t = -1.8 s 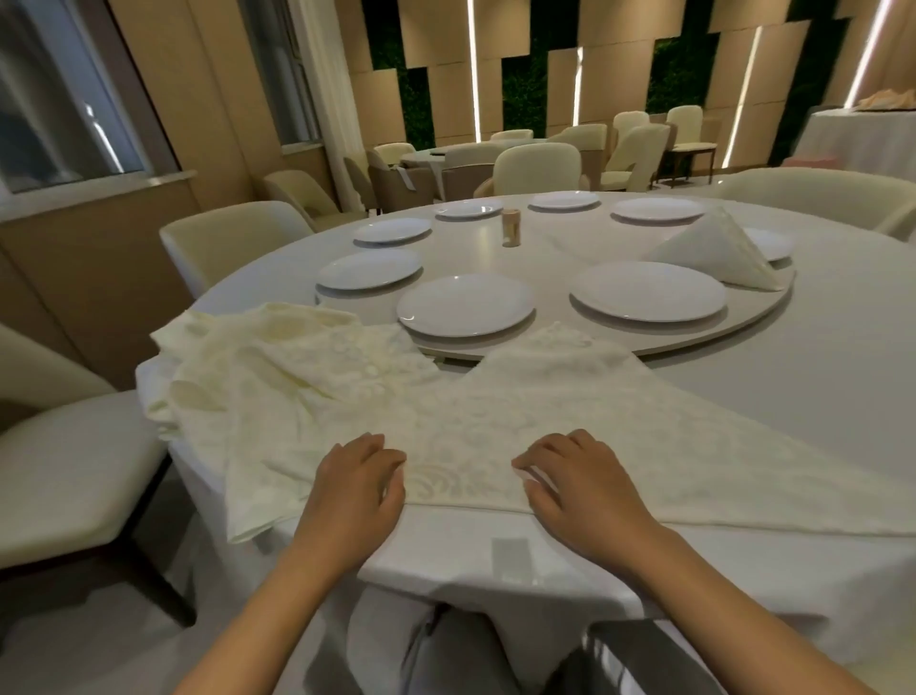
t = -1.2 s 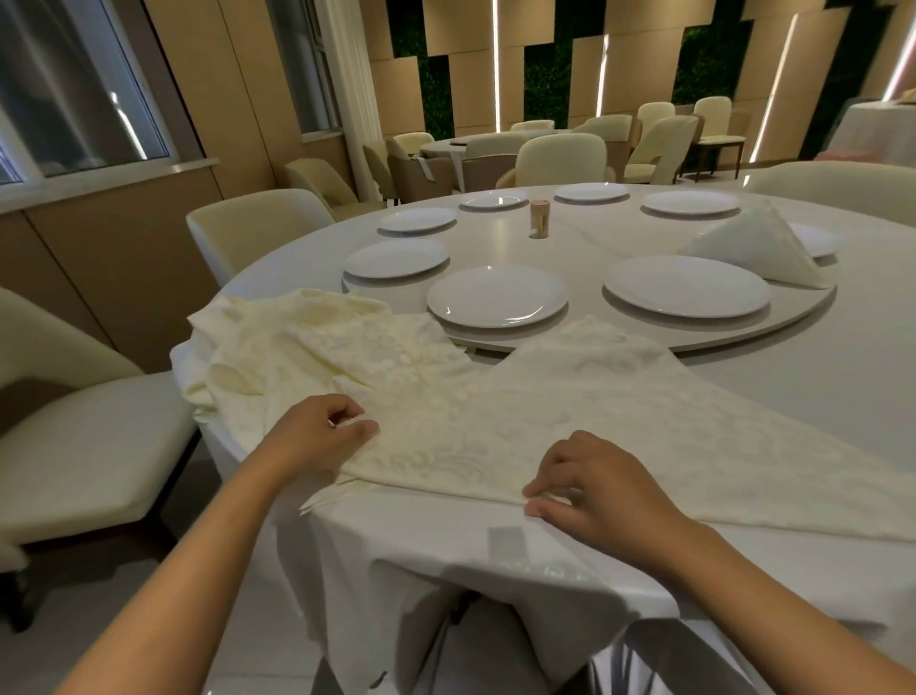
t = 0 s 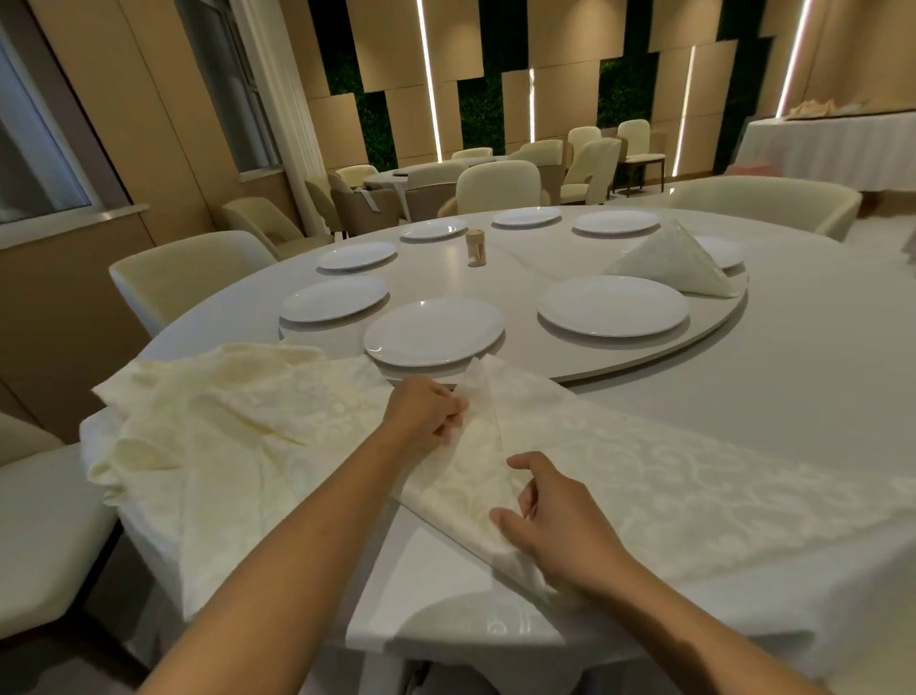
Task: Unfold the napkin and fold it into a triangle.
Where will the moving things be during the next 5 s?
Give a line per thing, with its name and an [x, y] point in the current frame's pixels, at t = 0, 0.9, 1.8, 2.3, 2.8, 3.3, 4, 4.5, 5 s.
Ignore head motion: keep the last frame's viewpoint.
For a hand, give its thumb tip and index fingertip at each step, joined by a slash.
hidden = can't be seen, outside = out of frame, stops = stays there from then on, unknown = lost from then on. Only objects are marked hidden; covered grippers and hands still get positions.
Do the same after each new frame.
cream patterned cloth napkin: [572, 466] [573, 461] [578, 455] [574, 463] [587, 473] [592, 482] [562, 497] [518, 479] [530, 473]
left hand: [465, 400]/[458, 417] [468, 387]/[459, 374] [479, 404]/[473, 382] [479, 488]/[469, 439] [482, 485]/[471, 444] [632, 613]/[607, 594] [556, 617]/[540, 607] [557, 567]/[555, 555] [547, 533]/[544, 530]
right hand: [491, 502]/[503, 451] [508, 468]/[498, 438] [515, 479]/[497, 456] [493, 508]/[494, 465] [553, 602]/[533, 494] [635, 576]/[631, 572] [605, 516]/[624, 493] [531, 501]/[534, 478] [563, 371]/[548, 359]

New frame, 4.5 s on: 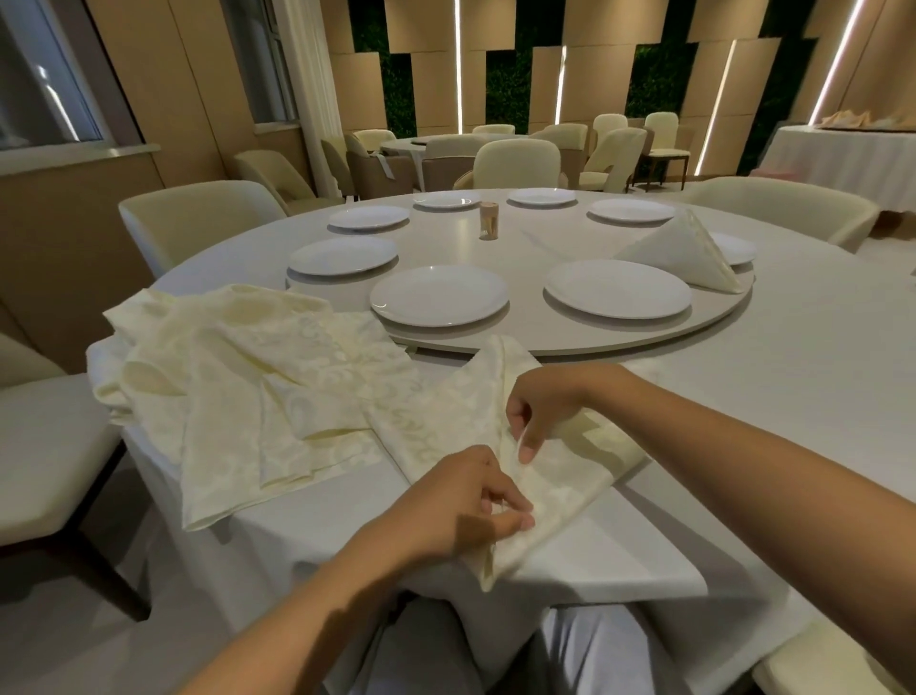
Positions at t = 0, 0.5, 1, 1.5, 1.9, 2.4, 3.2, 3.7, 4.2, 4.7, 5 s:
cream patterned cloth napkin: [508, 437] [520, 433] [507, 435] [501, 438] [494, 435] [506, 431] [505, 438] [504, 424] [511, 434] [539, 465] [512, 494]
left hand: [536, 515]/[536, 506] [531, 486]/[528, 484] [513, 474]/[527, 467] [516, 481]/[532, 476] [550, 491]/[551, 432] [549, 499]/[549, 438] [459, 533]/[475, 517] [467, 464]/[432, 491] [457, 449]/[440, 464] [479, 382]/[498, 384] [472, 424]/[466, 430]
right hand: [518, 460]/[523, 440] [562, 343]/[550, 331] [513, 353]/[518, 312] [515, 356]/[523, 324] [545, 382]/[531, 370] [598, 447]/[599, 405] [555, 516]/[542, 508] [549, 485]/[551, 494] [568, 438]/[584, 468] [571, 349]/[573, 377] [558, 394]/[568, 412]

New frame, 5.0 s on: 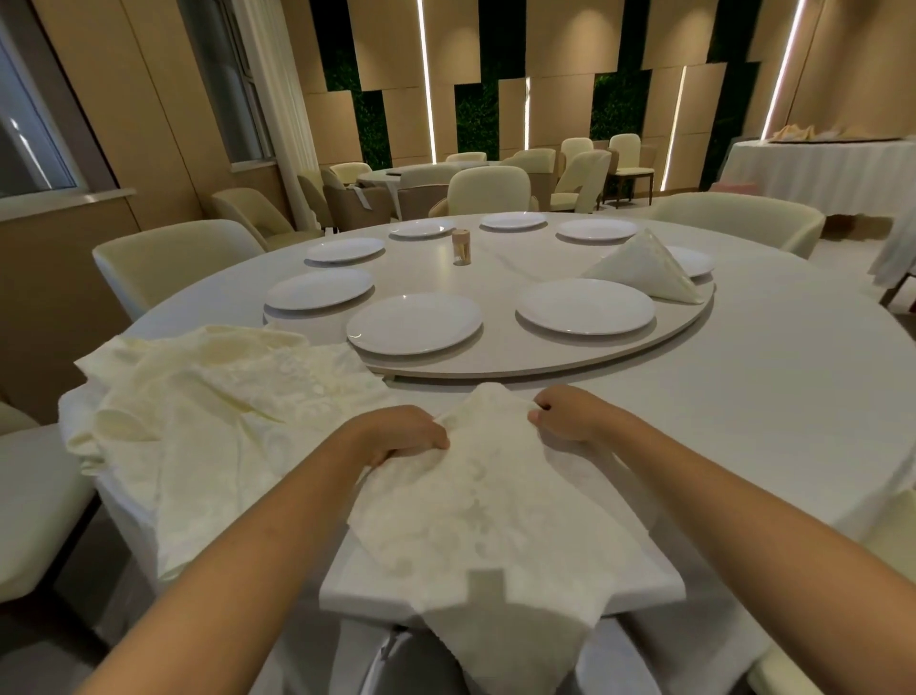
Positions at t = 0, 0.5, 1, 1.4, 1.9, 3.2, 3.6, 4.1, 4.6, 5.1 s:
cream patterned cloth napkin: [494, 516] [502, 518] [500, 520] [488, 519] [509, 527] [501, 504] [487, 445] [500, 484] [501, 490] [517, 490]
left hand: [449, 448]/[445, 454] [472, 429]/[459, 399] [484, 462]/[463, 419] [424, 487]/[410, 439] [514, 421]/[515, 387] [430, 453]/[409, 440] [420, 420]/[414, 417] [408, 470]/[427, 479] [422, 479]/[422, 506] [542, 476]/[532, 424]
right hand: [533, 412]/[544, 430] [522, 408]/[516, 388] [491, 417]/[475, 399] [493, 418]/[475, 399] [546, 432]/[546, 404] [573, 445]/[584, 455] [566, 403]/[562, 395] [582, 449]/[568, 435] [582, 465]/[562, 451] [579, 462]/[563, 446]

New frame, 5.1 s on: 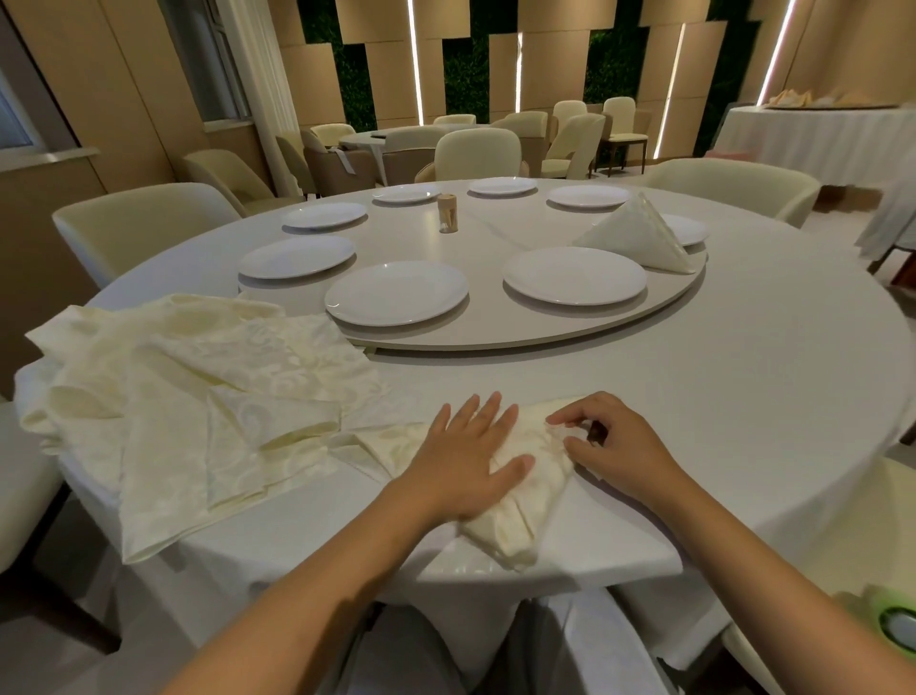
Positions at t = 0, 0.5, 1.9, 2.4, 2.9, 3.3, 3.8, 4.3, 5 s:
cream patterned cloth napkin: [501, 466] [500, 467] [490, 466] [484, 474] [484, 466] [489, 466] [472, 340] [456, 446] [460, 453]
left hand: [527, 451]/[517, 398] [529, 459]/[516, 400] [453, 407]/[440, 411] [449, 450]/[434, 404] [442, 429]/[435, 401] [475, 420]/[462, 418] [454, 348]/[451, 344] [477, 525]/[496, 462] [482, 508]/[494, 454]
right hand: [565, 436]/[549, 421] [533, 415]/[522, 387] [492, 397]/[503, 407] [464, 446]/[445, 413] [498, 394]/[482, 376] [501, 415]/[510, 409] [491, 360]/[499, 350] [483, 499]/[493, 484] [483, 404]/[468, 379]

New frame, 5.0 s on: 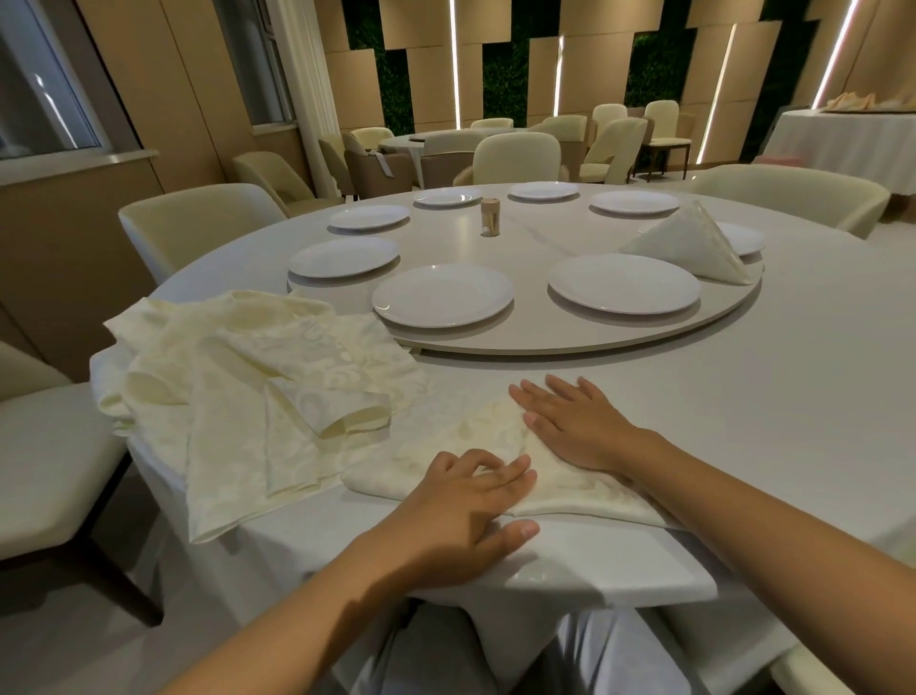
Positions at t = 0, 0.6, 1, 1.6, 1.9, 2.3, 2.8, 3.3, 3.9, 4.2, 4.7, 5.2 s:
cream patterned cloth napkin: [508, 459] [529, 459] [529, 456] [495, 447] [453, 450] [449, 463] [450, 461] [447, 476] [442, 462] [445, 454] [472, 450] [509, 471]
left hand: [534, 516]/[544, 462] [580, 511]/[547, 473] [593, 521]/[546, 484] [467, 457]/[474, 488] [426, 449]/[429, 422] [431, 455]/[394, 413] [483, 474]/[492, 420] [451, 469]/[433, 407] [454, 532]/[471, 484] [444, 484]/[465, 467] [441, 396]/[434, 419] [499, 449]/[493, 401]
right hand: [531, 410]/[515, 384] [637, 499]/[647, 486] [632, 456]/[627, 447] [545, 400]/[515, 443] [518, 448]/[523, 451] [516, 432]/[505, 434] [510, 440]/[499, 424] [497, 468]/[486, 420] [495, 465]/[485, 419] [485, 497]/[472, 465] [510, 411]/[503, 426] [525, 427]/[525, 426]

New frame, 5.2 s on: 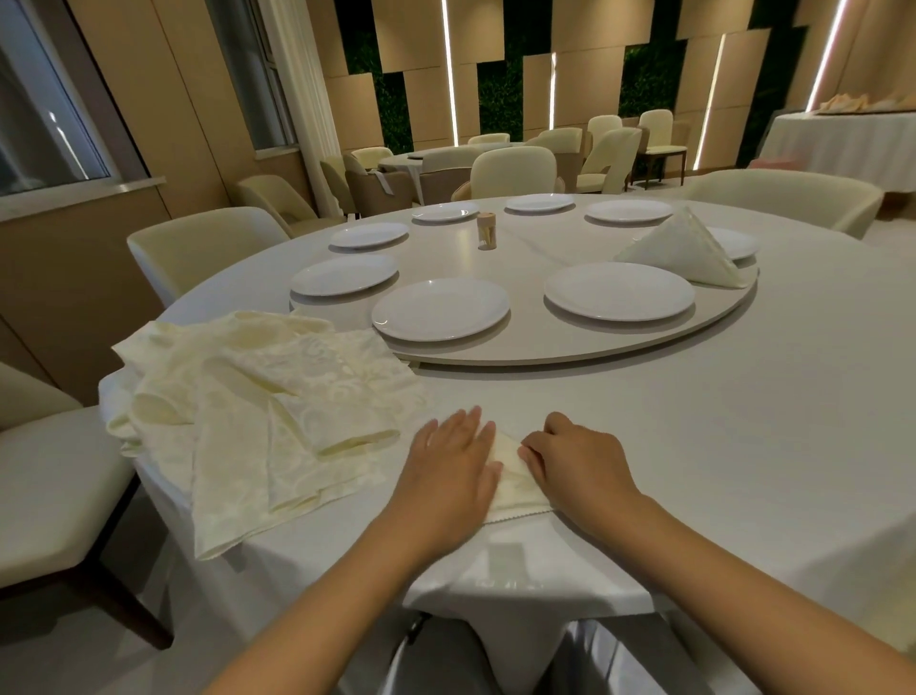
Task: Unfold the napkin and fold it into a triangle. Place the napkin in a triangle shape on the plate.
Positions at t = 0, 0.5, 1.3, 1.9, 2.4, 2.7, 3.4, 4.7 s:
cream patterned cloth napkin: [508, 480] [489, 483] [507, 490] [584, 321] [547, 299] [534, 291] [539, 292] [605, 283]
left hand: [497, 459]/[490, 412] [477, 485]/[467, 430] [467, 462]/[463, 464] [548, 286]/[555, 283] [542, 244]/[541, 257] [543, 247]/[534, 252] [518, 281]/[510, 268] [471, 359]/[459, 316]
right hand: [522, 436]/[523, 435] [513, 468]/[503, 422] [547, 472]/[551, 476] [592, 330]/[608, 322] [544, 309]/[556, 305] [526, 299]/[542, 293] [529, 317]/[575, 286] [565, 370]/[559, 338]

